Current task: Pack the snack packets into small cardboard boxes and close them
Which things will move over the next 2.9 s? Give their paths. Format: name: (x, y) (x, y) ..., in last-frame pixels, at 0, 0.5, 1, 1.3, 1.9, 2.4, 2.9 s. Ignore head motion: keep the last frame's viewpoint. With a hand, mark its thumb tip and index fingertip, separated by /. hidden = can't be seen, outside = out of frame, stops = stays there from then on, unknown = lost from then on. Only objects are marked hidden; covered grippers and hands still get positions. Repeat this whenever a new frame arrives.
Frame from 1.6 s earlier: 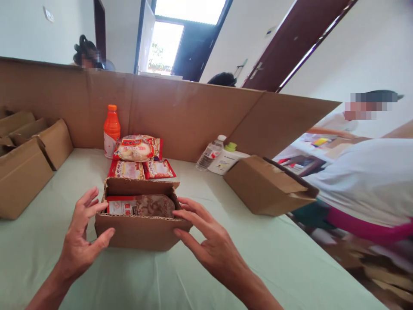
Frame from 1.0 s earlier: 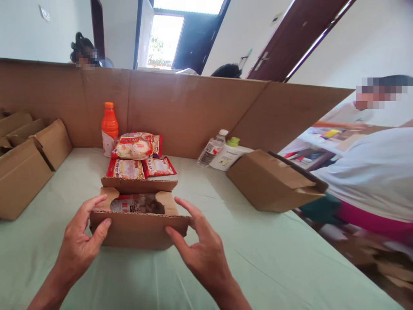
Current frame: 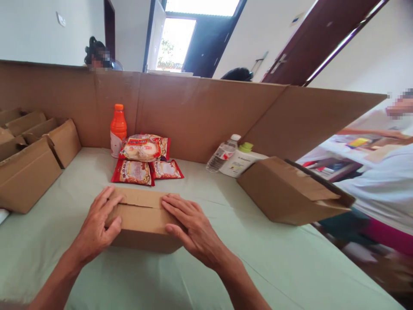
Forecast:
small cardboard box: (143, 219) (142, 220) (180, 235) (331, 280) (388, 260) (287, 227) (287, 227)
small cardboard box with torn flaps: (27, 175) (27, 175) (27, 175) (27, 175) (27, 175) (27, 175) (19, 178)
left hand: (116, 216)/(122, 193) (116, 215)/(124, 200) (128, 226)/(135, 203) (145, 241)/(152, 223) (147, 227)/(151, 219) (148, 262)/(153, 243) (9, 173)/(12, 162)
right hand: (166, 223)/(159, 203) (159, 244)/(141, 201) (188, 261)/(166, 212) (342, 294)/(333, 245) (395, 255)/(410, 239) (203, 246)/(199, 237) (139, 252)/(132, 241)

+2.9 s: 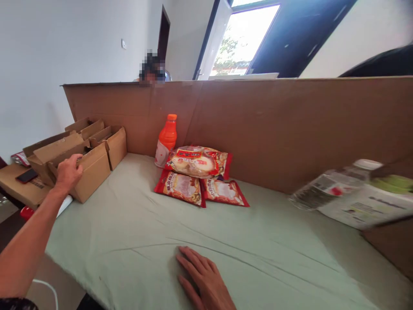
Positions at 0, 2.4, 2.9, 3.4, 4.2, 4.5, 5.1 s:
small cardboard box with torn flaps: (87, 171) (189, 222) (192, 228) (195, 234) (223, 276) (210, 264) (192, 245)
rice cracker packet: (194, 162) (226, 190) (261, 243) (262, 253) (257, 172) (220, 202) (174, 223)
left hand: (80, 165)/(82, 156) (150, 249)/(150, 201) unknown
right hand: (182, 274)/(174, 258) (246, 198)/(248, 202) (300, 234)/(301, 223) (259, 241)/(256, 246) (260, 204)/(262, 205) (258, 225)/(244, 219) (214, 252)/(190, 240)

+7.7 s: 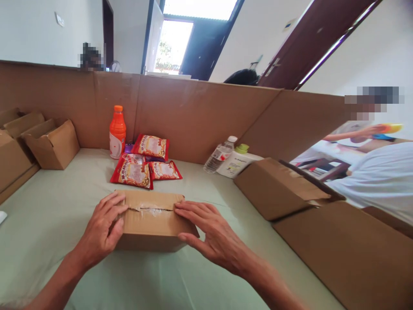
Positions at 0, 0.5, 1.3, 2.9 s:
small cardboard box with torn flaps: (152, 220) (146, 219) (228, 219) (231, 182)
left hand: (119, 219)/(129, 209) (118, 217)/(130, 209) (135, 227)/(141, 211) (150, 263)/(149, 248)
right hand: (179, 233)/(172, 213) (164, 242)/(148, 198) (238, 227)/(232, 197) unknown

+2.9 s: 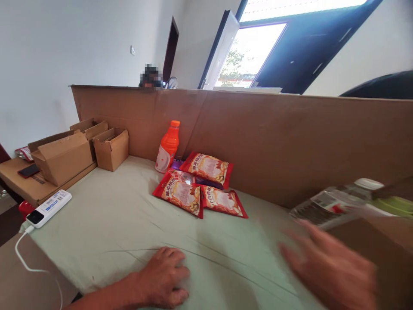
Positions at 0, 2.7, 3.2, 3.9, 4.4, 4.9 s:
small cardboard box with clear tape: (111, 148) (201, 238) (205, 242) (206, 253) (201, 256) (200, 255)
red snack packet: (180, 192) (180, 189) (208, 209) outside (209, 237) (172, 237)
left hand: (188, 301)/(188, 282) (148, 261)/(150, 210) (147, 269)/(153, 214) (147, 265)/(153, 212) stops

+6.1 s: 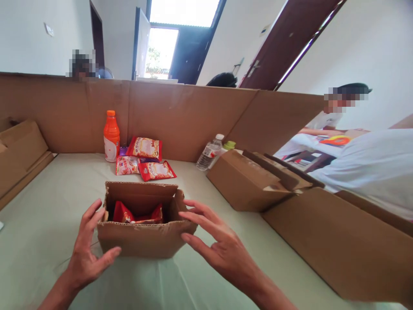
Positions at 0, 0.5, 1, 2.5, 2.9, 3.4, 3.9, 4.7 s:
small cardboard box with clear tape: (145, 224) (145, 224) (145, 223) (146, 227) (146, 227) (142, 228) (136, 233) (149, 229)
left hand: (116, 243)/(105, 211) (109, 225)/(109, 207) (108, 220)/(111, 198) (107, 222)/(120, 211) (111, 226)/(120, 212) (111, 225)/(120, 212) (104, 232)/(111, 218) (117, 222)/(125, 212)
right hand: (186, 232)/(179, 217) (186, 228)/(178, 226) (174, 214)/(177, 185) (169, 249)/(161, 215) (168, 257)/(159, 216) (166, 253)/(150, 210) (165, 258)/(146, 215) (170, 259)/(153, 211)

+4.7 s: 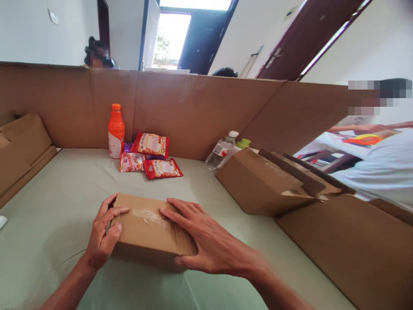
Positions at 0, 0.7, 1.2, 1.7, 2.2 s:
small cardboard box with clear tape: (152, 230) (228, 236) (329, 254) (327, 250) hidden
left hand: (118, 222)/(127, 211) (132, 228)/(136, 208) (141, 252)/(147, 236) (141, 259)/(149, 243) (138, 261)/(145, 242)
right hand: (174, 263)/(157, 211) (250, 258)/(237, 212) (363, 259)/(386, 245) (361, 246)/(400, 235) (143, 231)/(137, 220)

